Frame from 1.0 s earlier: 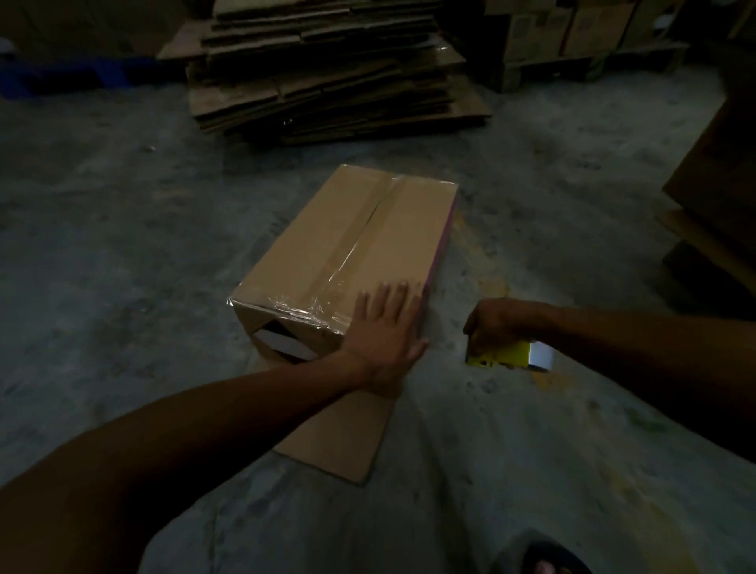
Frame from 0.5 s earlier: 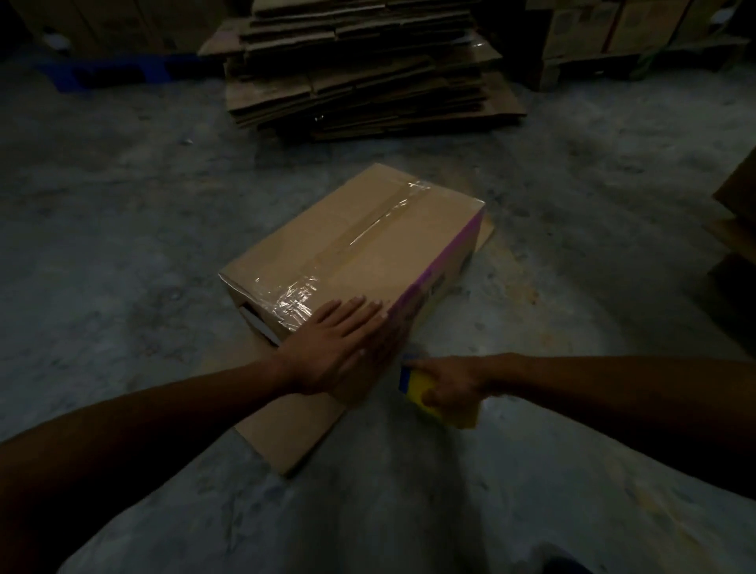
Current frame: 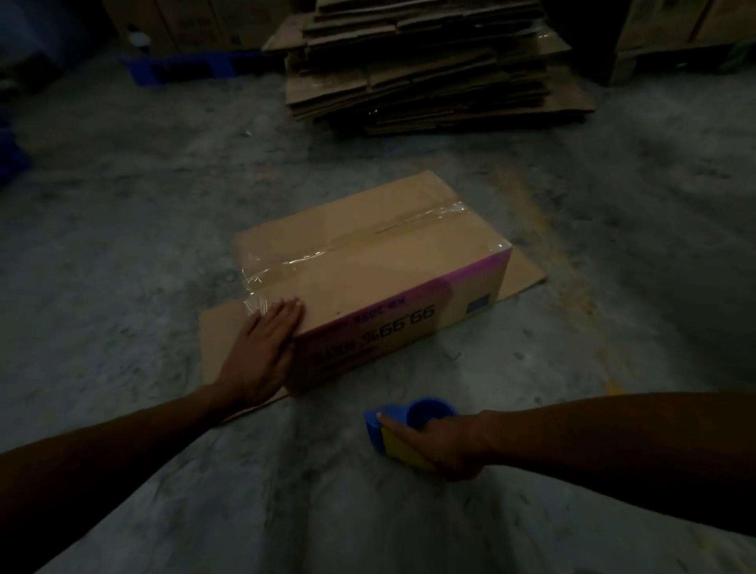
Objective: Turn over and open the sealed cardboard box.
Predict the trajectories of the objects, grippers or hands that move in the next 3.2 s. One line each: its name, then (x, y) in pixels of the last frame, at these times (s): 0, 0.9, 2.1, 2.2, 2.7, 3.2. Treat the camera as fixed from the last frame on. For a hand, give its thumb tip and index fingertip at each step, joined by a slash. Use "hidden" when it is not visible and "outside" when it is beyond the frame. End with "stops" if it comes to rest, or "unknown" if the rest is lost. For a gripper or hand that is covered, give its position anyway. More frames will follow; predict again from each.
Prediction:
brown cardboard box with pink stripe: (372, 278) (374, 282) (380, 227) (380, 193) (397, 224) (383, 228)
blue and yellow tape dispenser: (410, 433) (413, 417) stops
left hand: (292, 344)/(300, 302) (253, 300)/(235, 289) (252, 209)/(234, 192) (251, 189)/(217, 163) (283, 247)/(255, 222) (248, 181)/(240, 190)
right hand: (425, 467)/(397, 402) (468, 257)/(501, 246) (472, 189)/(496, 156) (483, 170)/(525, 120) (530, 192)/(520, 190) (521, 154)/(512, 170)

